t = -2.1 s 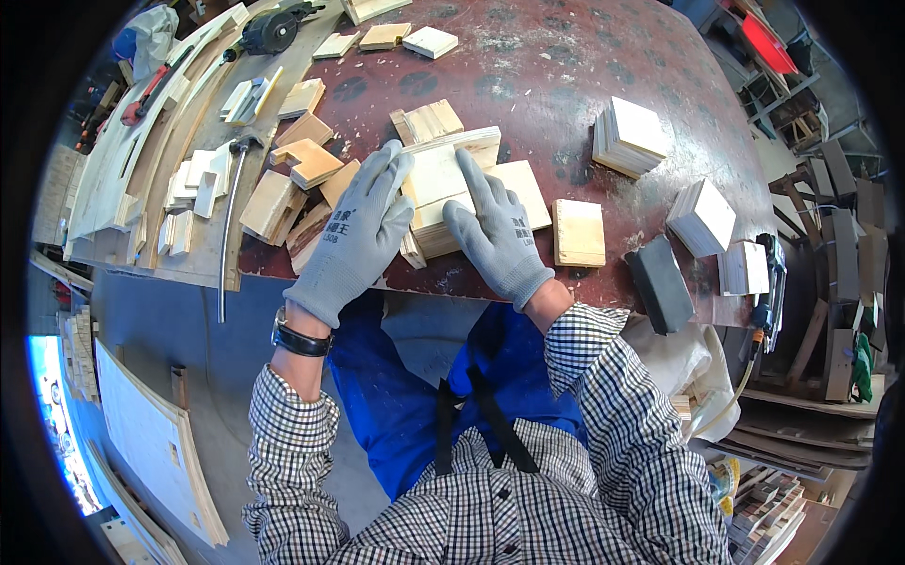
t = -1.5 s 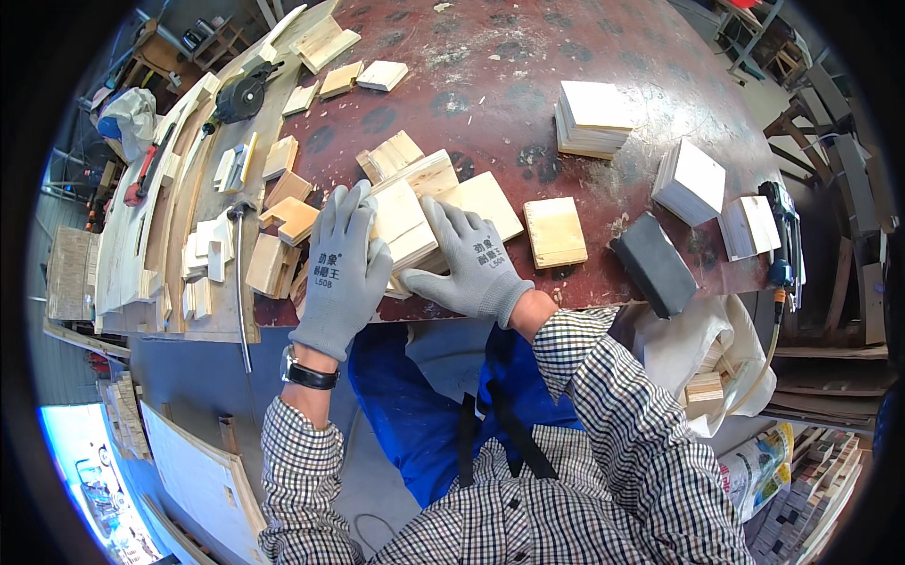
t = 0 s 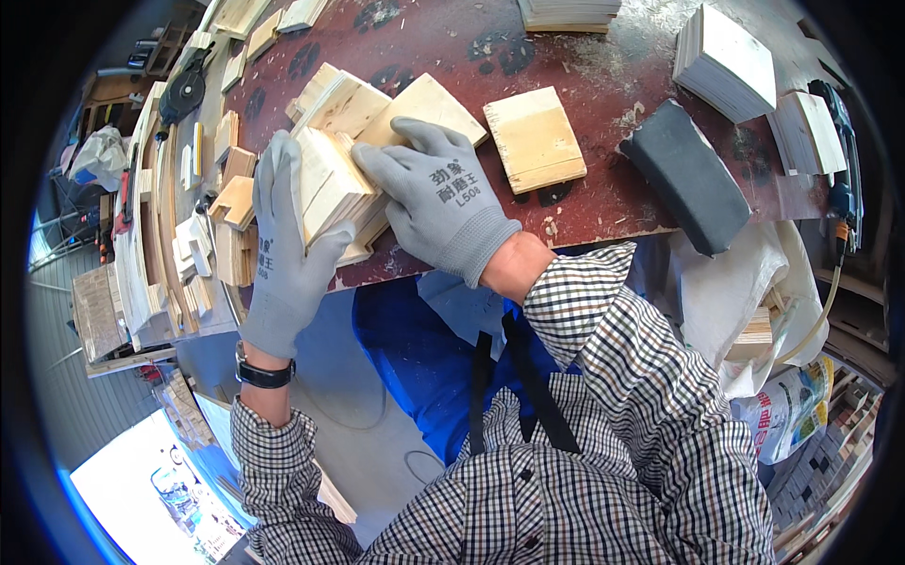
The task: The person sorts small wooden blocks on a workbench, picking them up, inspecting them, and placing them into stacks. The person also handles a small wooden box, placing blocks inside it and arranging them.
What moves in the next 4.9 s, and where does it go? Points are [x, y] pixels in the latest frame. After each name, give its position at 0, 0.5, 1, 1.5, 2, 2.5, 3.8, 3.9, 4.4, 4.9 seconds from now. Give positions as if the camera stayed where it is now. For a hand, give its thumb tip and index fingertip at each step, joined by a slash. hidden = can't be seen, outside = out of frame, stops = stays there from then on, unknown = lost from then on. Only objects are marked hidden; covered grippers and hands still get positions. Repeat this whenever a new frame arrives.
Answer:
stack of plywood blocks: [334, 186] [339, 177] [332, 173] [307, 177] [337, 180] [338, 181] [352, 161] [360, 158] [366, 139] [358, 120]
notched pale wooden block: [371, 223] [387, 197] [381, 205] [365, 188] [379, 205] [377, 205] [417, 114] [420, 110] [342, 15] [275, 155]
left hand: [342, 227]/[292, 147] [351, 219]/[298, 138] [338, 212]/[286, 138] [319, 218]/[289, 134] [334, 218]/[299, 132] [346, 220]/[298, 132] [367, 200]/[327, 152] [375, 201]/[335, 156] [388, 176]/[365, 143] [413, 162]/[384, 133]
right hand: [392, 196]/[365, 149] [387, 205]/[374, 131] [382, 208]/[364, 129] [388, 212]/[375, 124] [378, 212]/[368, 141] [384, 200]/[371, 150] [461, 135]/[447, 93] [468, 132]/[451, 91] [408, 17]/outside [268, 124]/[264, 125]

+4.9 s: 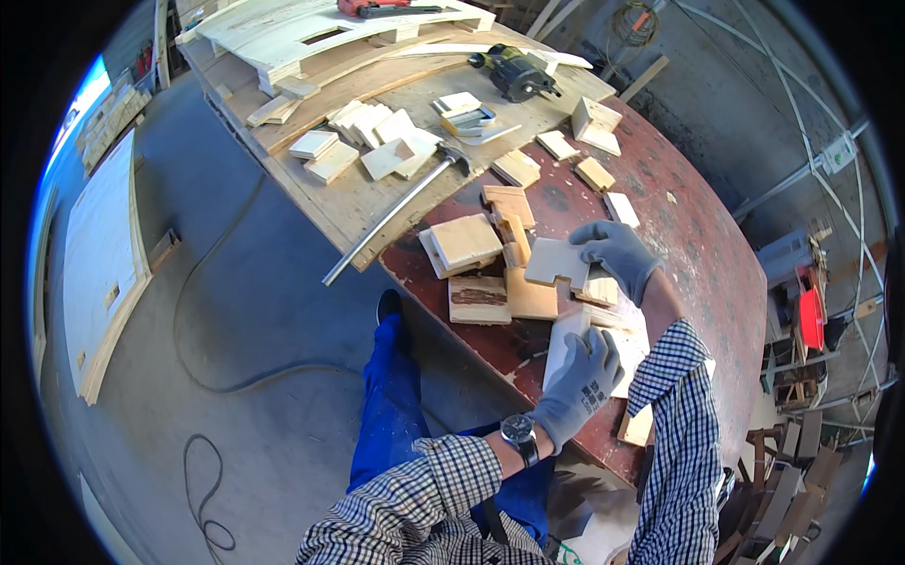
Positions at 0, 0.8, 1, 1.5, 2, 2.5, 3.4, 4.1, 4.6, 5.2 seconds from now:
stack of plywood blocks: [605, 328] hidden hidden hidden hidden [589, 340] [583, 337] [567, 329] [583, 336] [566, 330]
notched pale wooden block: [557, 263] hidden hidden hidden [547, 247] stops
plain pale plywood block: [312, 144] [312, 144] [311, 147] [322, 114] [501, 98] [638, 418] [601, 399] [580, 389] [572, 383] [556, 370]
left hand: [597, 374]/[605, 349] [608, 395]/[622, 371] [600, 393]/[612, 370] [610, 395]/[619, 377] [599, 371]/[607, 347] [561, 363]/[599, 326] [566, 352]/[597, 312] [585, 304]/[593, 271] [591, 324]/[608, 298] [596, 308]/[598, 283]
right hand: [582, 252]/[573, 241] [340, 154]/[352, 116] [314, 168]/[332, 136] [345, 101]/[344, 115] [583, 129]/[539, 116] [619, 445]/[642, 426] [564, 415]/[612, 400] [555, 410]/[602, 383] [551, 398]/[599, 368] [538, 378]/[591, 336]

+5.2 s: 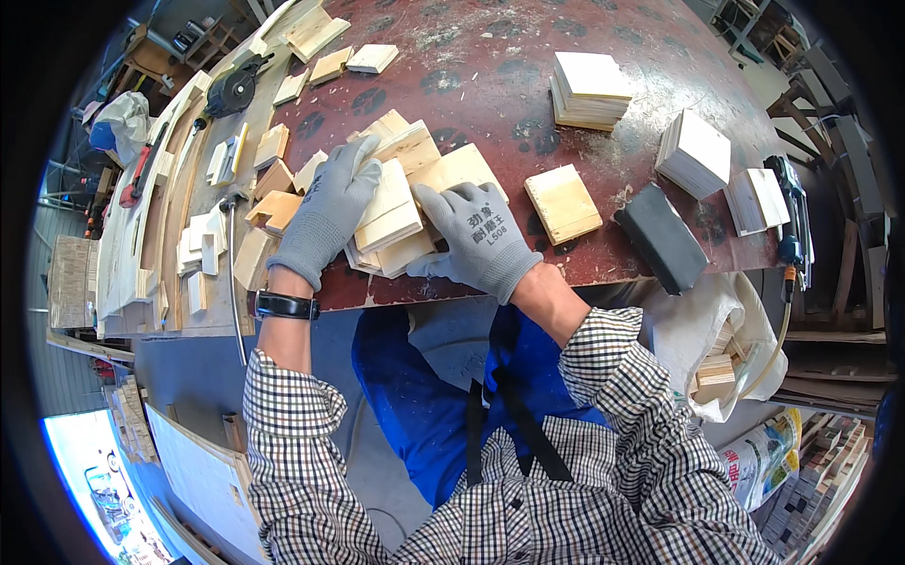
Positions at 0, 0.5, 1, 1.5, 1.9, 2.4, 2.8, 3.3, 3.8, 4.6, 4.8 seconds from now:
stack of plywood blocks: [386, 209] [396, 209] [388, 200] [392, 198] [389, 199] [380, 202] [380, 203] [411, 199] [439, 186] [416, 188] [418, 190]
thin wood sliver: hidden hidden hidden [431, 290] [421, 296] [453, 386] hidden hidden hidden hidden hidden
left hand: [376, 167]/[373, 141] [382, 175]/[370, 142] [389, 218]/[361, 164] [400, 238]/[363, 153] [384, 237]/[357, 152] [382, 242]/[347, 156] [357, 195]/[341, 164] [383, 195]/[367, 165] [402, 180]/[387, 152] [436, 249]/[376, 203] [422, 243]/[386, 197]
right hand: [417, 269]/[417, 185] [420, 244]/[431, 198] [404, 236]/[410, 160] [419, 237]/[422, 179] [436, 274]/[435, 248] [435, 265]/[443, 215] [401, 207]/[411, 163] [435, 204]/[436, 168] [465, 232]/[458, 184] [447, 236]/[446, 183] [446, 240]/[454, 175]

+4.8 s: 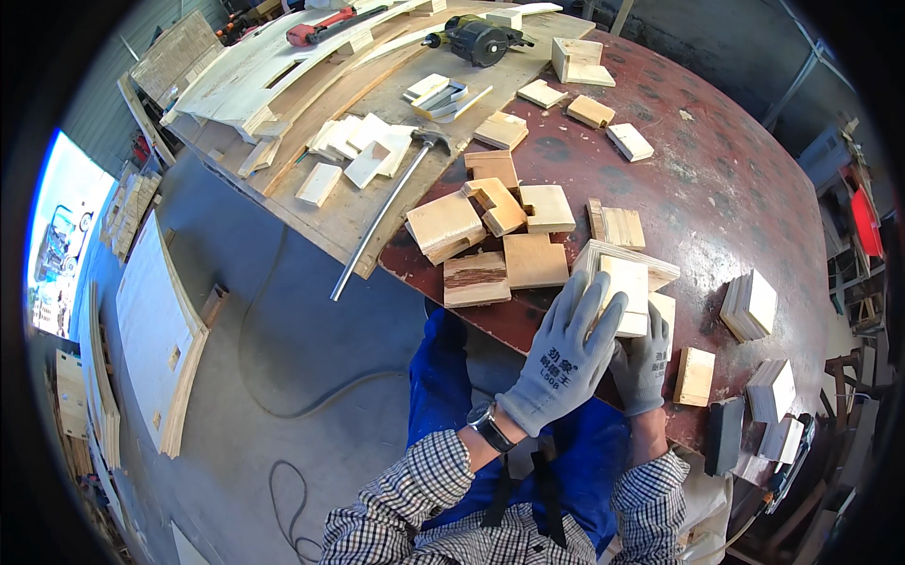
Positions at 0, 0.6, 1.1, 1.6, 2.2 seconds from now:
left hand: [608, 342]/[621, 294] [599, 341]/[618, 301] [600, 343]/[619, 303] [589, 342]/[618, 302] [591, 341]/[606, 287]
right hand: [600, 339]/[638, 296] [598, 345]/[636, 295] [606, 344]/[635, 299] [618, 344]/[647, 301] [624, 344]/[647, 298]

